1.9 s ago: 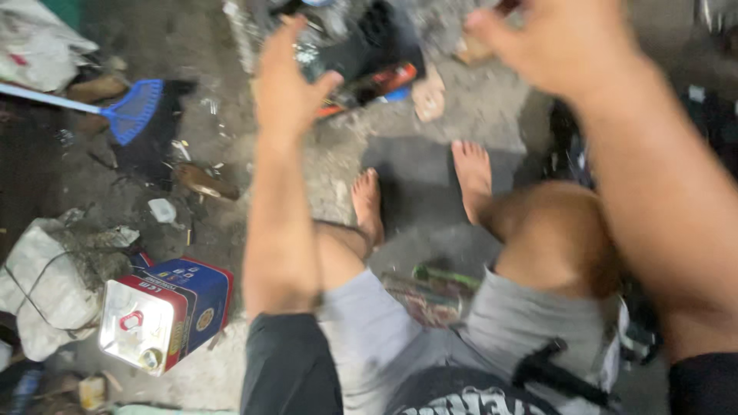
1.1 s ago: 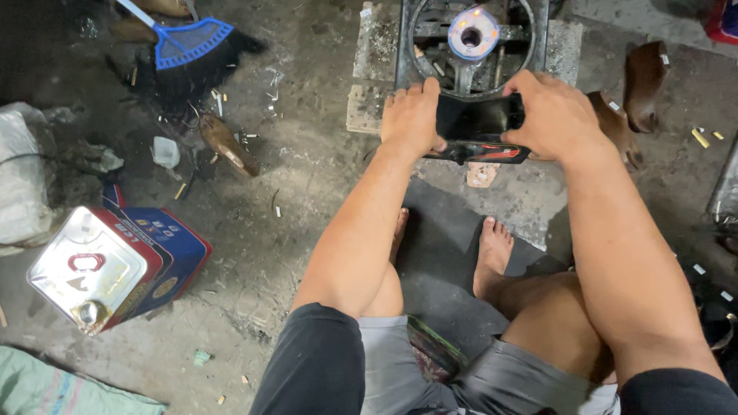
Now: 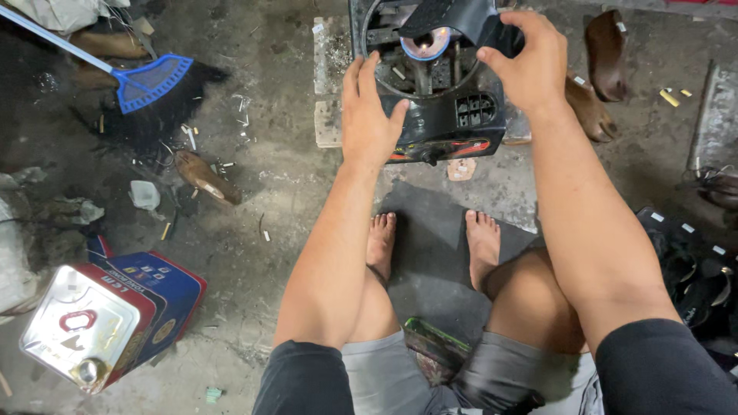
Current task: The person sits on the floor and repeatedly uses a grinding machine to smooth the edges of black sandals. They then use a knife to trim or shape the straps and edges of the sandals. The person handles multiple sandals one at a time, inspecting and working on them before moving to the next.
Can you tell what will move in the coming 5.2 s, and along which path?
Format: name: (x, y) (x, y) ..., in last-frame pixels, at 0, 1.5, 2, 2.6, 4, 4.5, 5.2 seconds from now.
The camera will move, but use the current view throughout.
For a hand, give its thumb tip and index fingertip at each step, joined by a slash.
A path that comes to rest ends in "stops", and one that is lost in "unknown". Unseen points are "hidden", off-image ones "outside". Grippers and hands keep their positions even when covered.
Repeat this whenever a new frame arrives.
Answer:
black rubber sole: (455, 17) (399, 37) (480, 213) (535, 353) (558, 315) stops
black sandal with tan underside: hidden hidden hidden outside hidden hidden (540, 152)
left hand: (409, 105)/(380, 54) (376, 69)/(357, 61) (456, 207)/(458, 202) (533, 330)/(533, 278) (501, 169)/(509, 151) (501, 185)/(503, 153) (485, 117)/(460, 67)
right hand: (479, 51)/(504, 13) (573, 79)/(604, 35) outside outside unknown

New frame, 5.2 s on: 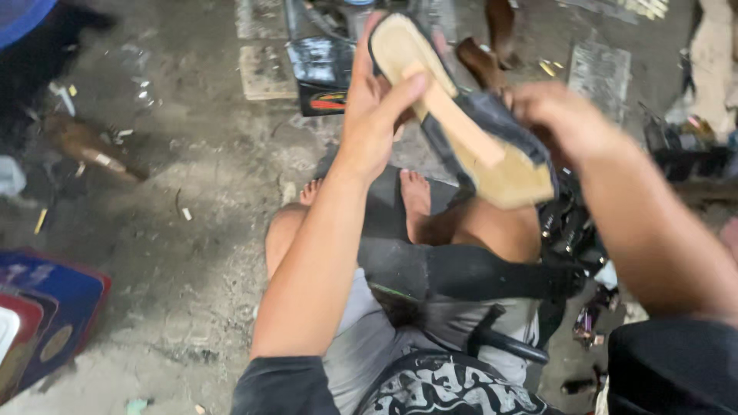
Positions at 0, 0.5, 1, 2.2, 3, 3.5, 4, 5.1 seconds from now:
black rubber sole: (484, 274) (509, 273) (617, 325) (455, 358) (434, 348) (491, 316) (483, 310) (475, 333)
black sandal with tan underside: (464, 115) (438, 180) (450, 330) (434, 331) (431, 338) (474, 291) (463, 284) (463, 312)
left hand: (417, 80)/(386, 32) (419, 140)/(390, 92) (444, 313)/(425, 258) (452, 365)/(436, 301) (416, 327)/(403, 291) (454, 385)/(421, 298) (469, 351)/(434, 282) (461, 331)/(453, 306)
right hand: (516, 109)/(498, 112) (572, 297)/(571, 286) (566, 346)/(563, 318) (470, 349)/(466, 317) (476, 389)/(469, 338) (514, 299)/(532, 280) (497, 297)/(521, 278) (503, 306)/(508, 298)

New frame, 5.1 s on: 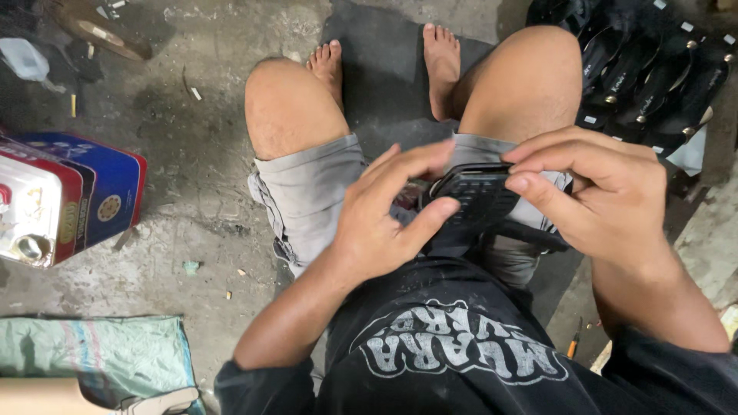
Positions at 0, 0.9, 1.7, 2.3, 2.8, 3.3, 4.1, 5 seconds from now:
black rubber sole: (473, 205) (452, 134) (437, 143) (492, 154) (501, 147) (510, 135) (580, 168) (495, 154)
black sandal with tan underside: (455, 179) (443, 165) (435, 153) (493, 164) (498, 156) (507, 145) (543, 249) (477, 198)
left hand: (450, 201)/(442, 171) (344, 129)/(340, 108) (476, 173)/(488, 147) (492, 167)/(498, 150) (488, 158)/(486, 147) (493, 148)/(491, 134) (523, 287)/(514, 230) (487, 212)/(467, 181)
right hand: (511, 170)/(519, 160) (519, 173)/(544, 135) (491, 165)/(504, 153) (514, 178)/(526, 147) (543, 185)/(541, 149) (573, 168)/(565, 135) (552, 295)/(547, 232) (482, 201)/(489, 186)

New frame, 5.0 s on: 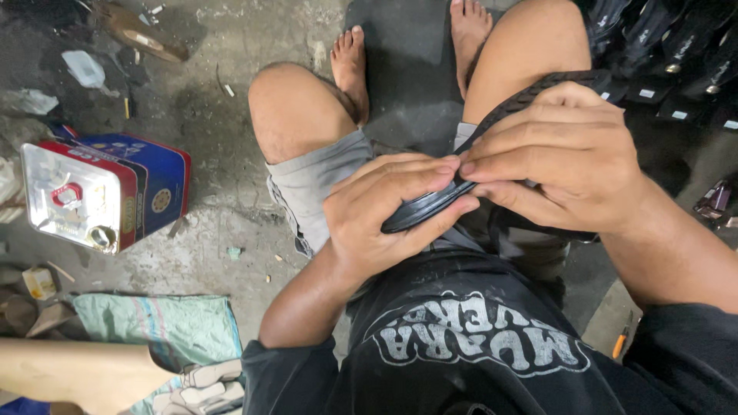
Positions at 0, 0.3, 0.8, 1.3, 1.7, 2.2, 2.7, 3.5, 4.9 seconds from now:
black rubber sole: (479, 136) (482, 152) (431, 95) (426, 130) (423, 157) (418, 191) (419, 214) (422, 215) (433, 198)
black sandal with tan underside: (461, 184) (483, 182) (467, 76) (442, 159) (441, 167) (402, 182) (402, 212) (403, 212) (419, 196)
black-handled hammer: (536, 228) (536, 228) (536, 228) (524, 226) (514, 224) (503, 223) (538, 241) (499, 246) (535, 230)
left hand: (474, 199)/(445, 167) (453, 201)/(445, 175) (370, 148)/(370, 129) (407, 160)/(417, 134) (424, 155)/(424, 138) (434, 210)/(359, 98) (426, 266)/(395, 144) (428, 248)/(406, 146) (438, 231)/(426, 169)
right hand: (470, 186)/(474, 171) (496, 184)/(497, 158) (502, 182)/(521, 155) (495, 175)/(496, 160) (482, 168)/(482, 159) (509, 241)/(485, 197) (500, 255)/(490, 232) (457, 272)/(448, 258) (479, 237)/(471, 223)

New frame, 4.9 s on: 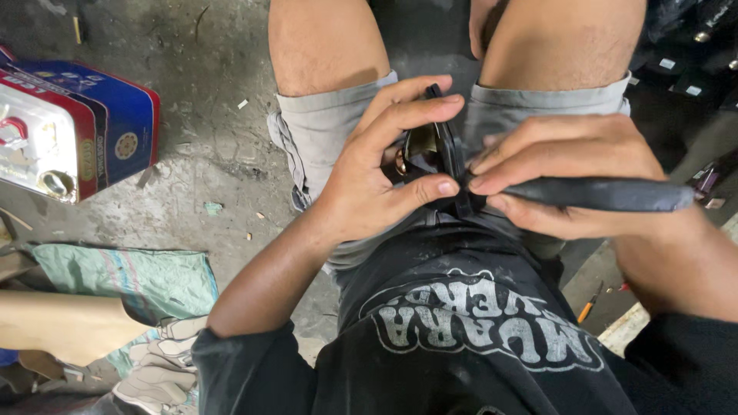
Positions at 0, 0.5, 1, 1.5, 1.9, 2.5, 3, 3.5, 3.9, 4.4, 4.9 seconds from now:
black rubber sole: (452, 152) (456, 167) (465, 189) (455, 213) (453, 210) (453, 204) (458, 165) (448, 170) (450, 175) (452, 173) (456, 178)
black sandal with tan underside: (436, 150) (440, 167) (445, 184) (442, 213) (446, 215) (448, 214) (445, 164) (440, 183) (442, 188) (446, 187) (443, 181)
black-handled hammer: (577, 193) (584, 190) (602, 234) (554, 247) (554, 257) (561, 224) (546, 251) (556, 244) (562, 255) (557, 257) (561, 219)
left hand: (454, 191)/(448, 117) (451, 189)/(459, 148) (466, 243)/(477, 134) (458, 249)/(476, 197) (460, 252)/(480, 215) (468, 252)/(492, 199) (471, 209)/(406, 109) (463, 246)/(449, 132) (467, 258)/(451, 131) (464, 256)/(463, 151) (447, 221)/(419, 87)
right hand: (500, 200)/(494, 183) (505, 200)/(506, 180) (521, 247)/(518, 230) (497, 251)/(492, 240) (497, 255)/(495, 244) (506, 251)/(495, 237) (478, 227)/(496, 203) (500, 250)/(499, 235) (504, 266)/(502, 253) (494, 258)/(494, 242) (498, 233)/(493, 215)

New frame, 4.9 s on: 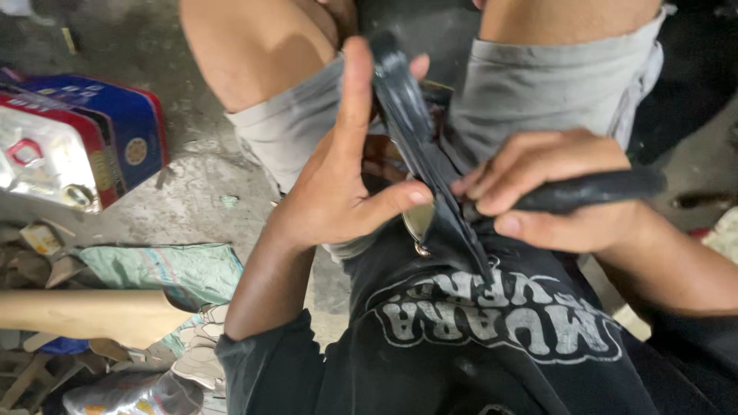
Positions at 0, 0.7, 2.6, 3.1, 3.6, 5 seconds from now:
black rubber sole: (436, 161) (452, 179) hidden hidden hidden hidden
black sandal with tan underside: (421, 167) (437, 185) hidden hidden hidden hidden
black-handled hammer: (571, 193) (587, 194) (539, 191) (539, 191) (539, 191) hidden
left hand: (434, 211)/(375, 61) (439, 225)/(415, 115) (214, 63)/(126, 34) outside outside outside
right hand: (489, 221)/(482, 202) (495, 234)/(483, 219) unknown

